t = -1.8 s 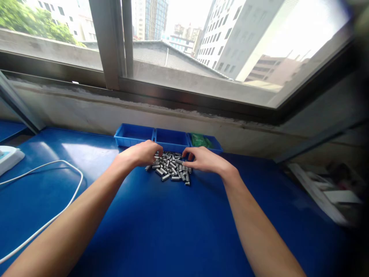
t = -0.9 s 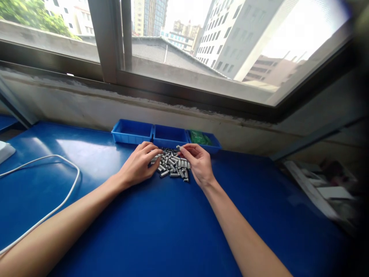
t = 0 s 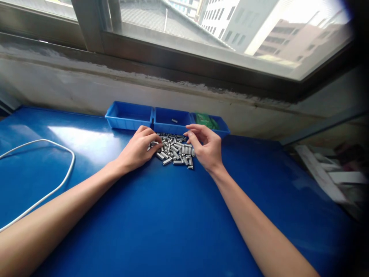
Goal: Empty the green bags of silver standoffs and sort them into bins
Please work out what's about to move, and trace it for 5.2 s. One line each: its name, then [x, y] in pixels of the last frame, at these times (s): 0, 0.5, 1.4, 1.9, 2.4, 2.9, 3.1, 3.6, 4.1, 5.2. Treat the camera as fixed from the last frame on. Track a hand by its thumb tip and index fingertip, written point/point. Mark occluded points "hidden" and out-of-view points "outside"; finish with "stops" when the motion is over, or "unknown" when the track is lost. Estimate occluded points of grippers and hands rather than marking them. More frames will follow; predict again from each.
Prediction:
left hand: [162, 144]/[161, 144] [157, 139]/[158, 139] [139, 117]/[137, 109] [160, 145]/[165, 142] [164, 144]/[164, 144] [164, 143]/[165, 142] [161, 142]/[166, 138] [163, 144]/[164, 144] [163, 146]/[167, 142] [164, 152]/[165, 150]
right hand: [189, 132]/[186, 128] [172, 152]/[169, 144] [171, 152]/[167, 146] [170, 151]/[166, 146] [170, 151]/[166, 147] [170, 152]/[166, 147] [170, 152]/[166, 147] [169, 152]/[166, 147] [170, 152]/[165, 147] [171, 151]/[168, 149]

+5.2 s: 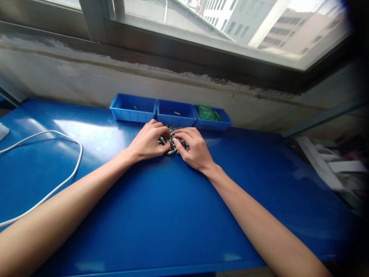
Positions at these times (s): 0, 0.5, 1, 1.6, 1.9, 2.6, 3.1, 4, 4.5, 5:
silver standoff: hidden hidden hidden hidden hidden hidden [160, 131] [148, 105] hidden hidden
left hand: [168, 142]/[169, 140] [168, 141]/[169, 140] [169, 141]/[168, 141] [169, 141]/[168, 141] [168, 138]/[167, 140] [159, 135]/[166, 132] [159, 132]/[164, 132] [153, 107]/[148, 108] [153, 107]/[148, 110] [163, 121]/[159, 123]

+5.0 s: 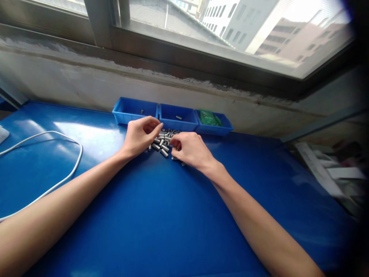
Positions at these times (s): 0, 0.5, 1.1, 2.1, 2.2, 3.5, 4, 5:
left hand: [166, 126]/[161, 128] [168, 133]/[168, 130] [173, 141]/[172, 140] [155, 116]/[151, 120] [156, 118]/[153, 122] [165, 137]/[169, 132] [167, 140]/[171, 136] [149, 113]/[148, 115]
right hand: [176, 149]/[170, 147] [181, 135]/[181, 133] [176, 138]/[178, 137] [171, 147]/[166, 145] [170, 147]/[167, 146] [178, 135]/[176, 132] [172, 140]/[173, 137] [170, 146]/[165, 139]

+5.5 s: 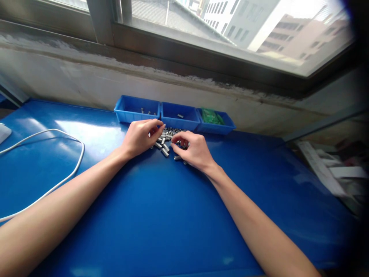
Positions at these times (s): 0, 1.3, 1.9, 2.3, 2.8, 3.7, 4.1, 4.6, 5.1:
silver standoff: [172, 143] [172, 133] hidden hidden hidden hidden hidden hidden hidden
silver standoff: hidden hidden hidden hidden [177, 129] [170, 134] [147, 109] hidden hidden
left hand: [163, 127]/[163, 128] [170, 138]/[173, 131] [145, 108]/[145, 112] [156, 117]/[155, 120] [163, 125]/[161, 125] [168, 137]/[167, 134] [150, 111]/[146, 113] [167, 135]/[168, 133] [167, 136]/[167, 134]
right hand: [174, 144]/[172, 143] [173, 132]/[174, 132] [170, 143]/[166, 139] [169, 144]/[169, 145] [179, 130]/[178, 127] [172, 132]/[171, 132] [178, 139]/[174, 140] [188, 150]/[181, 148] [194, 163]/[179, 152]

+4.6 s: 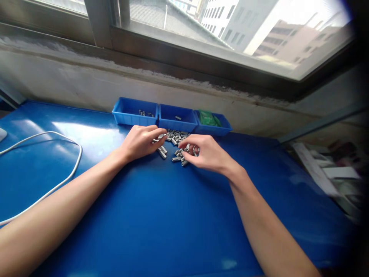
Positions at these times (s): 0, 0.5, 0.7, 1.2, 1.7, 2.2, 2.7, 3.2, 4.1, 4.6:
left hand: [165, 137]/[166, 135] [165, 138]/[165, 136] [165, 138]/[165, 136] [164, 137]/[164, 137] [164, 137]/[163, 137] [163, 137]/[163, 137] [169, 142]/[171, 135] [170, 143]/[169, 141] [149, 112]/[147, 117] [164, 133]/[166, 133]
right hand: [185, 152]/[179, 150] [191, 165]/[177, 154] [185, 160]/[174, 152] [174, 151]/[170, 146] [175, 150]/[168, 149] [175, 145]/[171, 146] [176, 135]/[178, 133] [174, 135]/[178, 135] [169, 147]/[163, 147] [176, 134]/[177, 133]

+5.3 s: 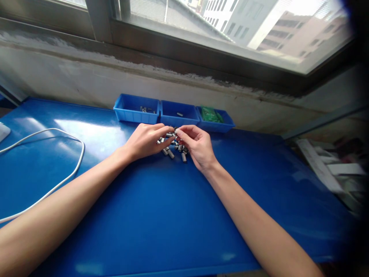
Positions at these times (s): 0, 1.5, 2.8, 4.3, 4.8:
left hand: [173, 138]/[174, 133] [162, 121]/[158, 126] [170, 138]/[173, 134] [161, 123]/[160, 124] [177, 138]/[176, 133]
right hand: [176, 132]/[178, 131] [170, 145]/[167, 143] [176, 131]/[181, 132] [177, 135]/[175, 133] [182, 129]/[185, 124]

